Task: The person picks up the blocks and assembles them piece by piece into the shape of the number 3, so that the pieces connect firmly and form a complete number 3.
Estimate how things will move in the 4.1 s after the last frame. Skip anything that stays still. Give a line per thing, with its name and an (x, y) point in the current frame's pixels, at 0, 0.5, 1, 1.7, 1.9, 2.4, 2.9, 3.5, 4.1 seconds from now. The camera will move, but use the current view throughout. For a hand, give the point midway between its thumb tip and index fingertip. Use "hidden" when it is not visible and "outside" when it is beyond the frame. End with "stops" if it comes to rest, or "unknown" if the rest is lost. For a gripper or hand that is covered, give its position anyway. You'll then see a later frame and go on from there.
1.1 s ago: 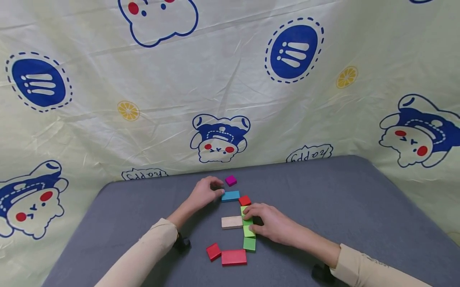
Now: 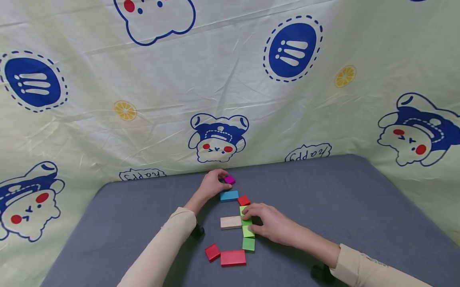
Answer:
small magenta block: (230, 180) (229, 180) (225, 177) (223, 177) (220, 182) (213, 193) (213, 198) (214, 198) hidden
left hand: (238, 179) (236, 180) (233, 177) (232, 177) (229, 181) (222, 192) (221, 197) (222, 199) unknown

